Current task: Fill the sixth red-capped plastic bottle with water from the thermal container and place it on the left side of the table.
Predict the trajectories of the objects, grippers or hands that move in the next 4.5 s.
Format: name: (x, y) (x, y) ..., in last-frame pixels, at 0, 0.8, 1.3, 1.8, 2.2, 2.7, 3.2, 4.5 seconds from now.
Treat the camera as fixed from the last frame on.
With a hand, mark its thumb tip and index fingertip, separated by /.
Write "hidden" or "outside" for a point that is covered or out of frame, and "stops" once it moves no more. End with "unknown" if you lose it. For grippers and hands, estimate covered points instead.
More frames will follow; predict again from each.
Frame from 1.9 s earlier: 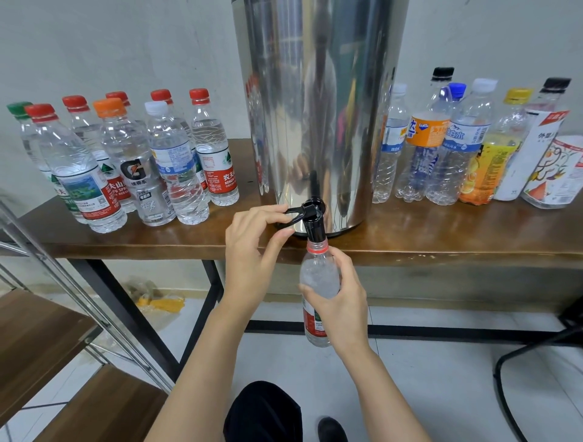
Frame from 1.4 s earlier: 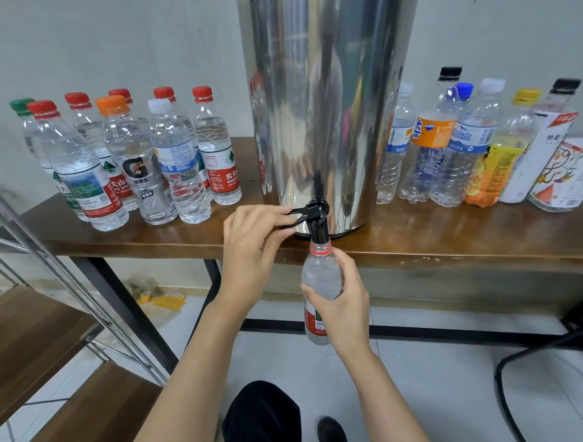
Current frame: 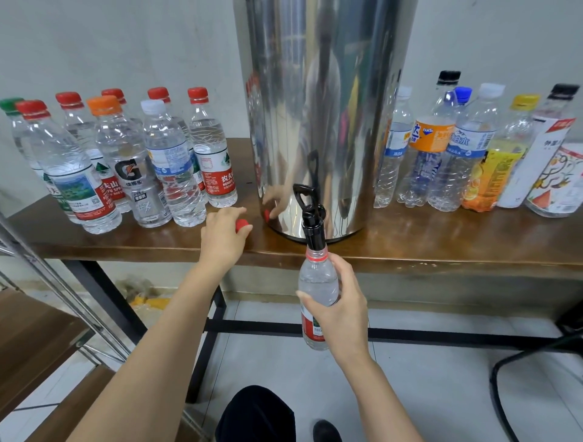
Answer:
clear water bottle with red label: (318, 299) (293, 318) (248, 302) (247, 299) (239, 294) (207, 179) (208, 172) (207, 159)
red bottle cap: (241, 225) (233, 222) (225, 211) (233, 212) (222, 208) (193, 98) (196, 107) (195, 100)
left hand: (247, 223)/(242, 207) (248, 223)/(236, 213) (233, 220)/(229, 193) (228, 219)/(235, 191) (235, 208)/(219, 188) (154, 190)/(129, 179) (132, 195)/(47, 189) (152, 204)/(70, 175)
right hand: (298, 294)/(324, 255) (269, 313)/(292, 267) (218, 294)/(244, 235) (215, 290)/(241, 227) (209, 286)/(232, 224) (171, 163)/(206, 110) (179, 197)/(228, 149) (176, 197)/(227, 159)

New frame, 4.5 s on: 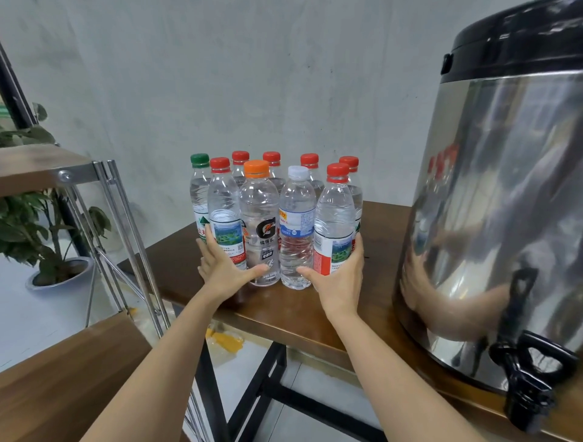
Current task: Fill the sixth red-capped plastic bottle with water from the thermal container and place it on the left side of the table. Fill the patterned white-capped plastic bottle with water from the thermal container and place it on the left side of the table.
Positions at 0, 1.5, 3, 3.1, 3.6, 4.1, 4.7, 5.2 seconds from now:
cluster of capped water bottles: (266, 222) (268, 206) stops
left hand: (267, 266)/(205, 225) (325, 303)/(327, 285) outside outside outside outside outside outside
right hand: (295, 266)/(355, 233) (360, 326)/(352, 289) outside outside outside outside outside outside

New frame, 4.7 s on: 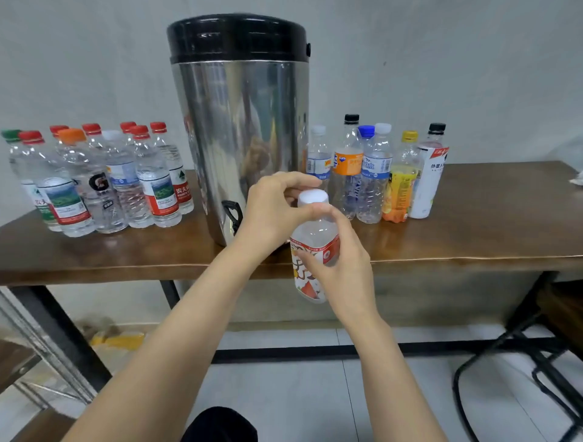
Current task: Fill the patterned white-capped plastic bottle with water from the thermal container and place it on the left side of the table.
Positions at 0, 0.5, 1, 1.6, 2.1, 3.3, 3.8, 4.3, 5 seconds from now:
patterned plastic bottle: (315, 252) (282, 266) (278, 271) (281, 288) (262, 302) (253, 293) stops
white bottle cap: (312, 199) (271, 216) (188, 202) (204, 251) hidden hidden hidden hidden hidden
black tap lever: (232, 212) (232, 212) (232, 212) (232, 212) (232, 213) (219, 235) stops
left hand: (329, 205)/(321, 182) (280, 218)/(284, 185) (207, 200)/(190, 183) (209, 230)/(194, 212) (240, 216)/(239, 199) (219, 235)/(227, 235) stops
right hand: (297, 248)/(325, 205) (264, 268)/(287, 221) (262, 273)/(284, 231) (266, 288)/(289, 249) (246, 301)/(267, 264) (237, 292)/(259, 254) stops

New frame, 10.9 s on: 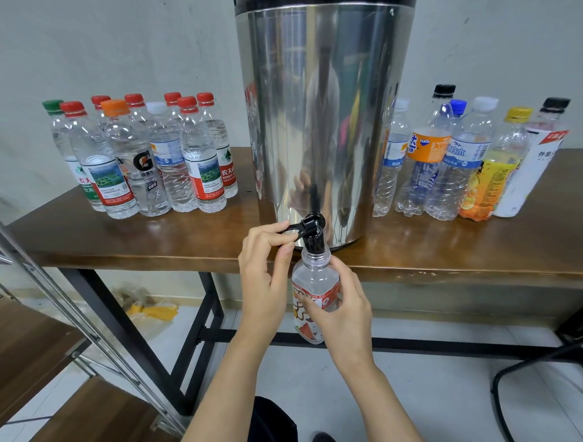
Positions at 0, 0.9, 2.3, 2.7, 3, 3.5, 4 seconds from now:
patterned plastic bottle: (315, 295) (316, 296) (318, 296) (319, 298) (319, 302) (294, 319) (270, 323)
white bottle cap: hidden hidden hidden (256, 243) (257, 245) (272, 260) (259, 269)
black tap lever: (291, 230) (292, 229) (298, 221) (305, 205) stops
left hand: (285, 239)/(295, 233) (286, 239)/(294, 231) (300, 216)/(304, 216) (255, 210)/(253, 196) (262, 245)/(260, 230) (278, 265)/(277, 250) (263, 271)/(270, 251)
right hand: (299, 297)/(323, 255) (300, 299)/(324, 257) (302, 299)/(326, 257) (303, 302)/(326, 259) (302, 304)/(325, 265) (277, 326)/(298, 280) (251, 327)/(271, 272)

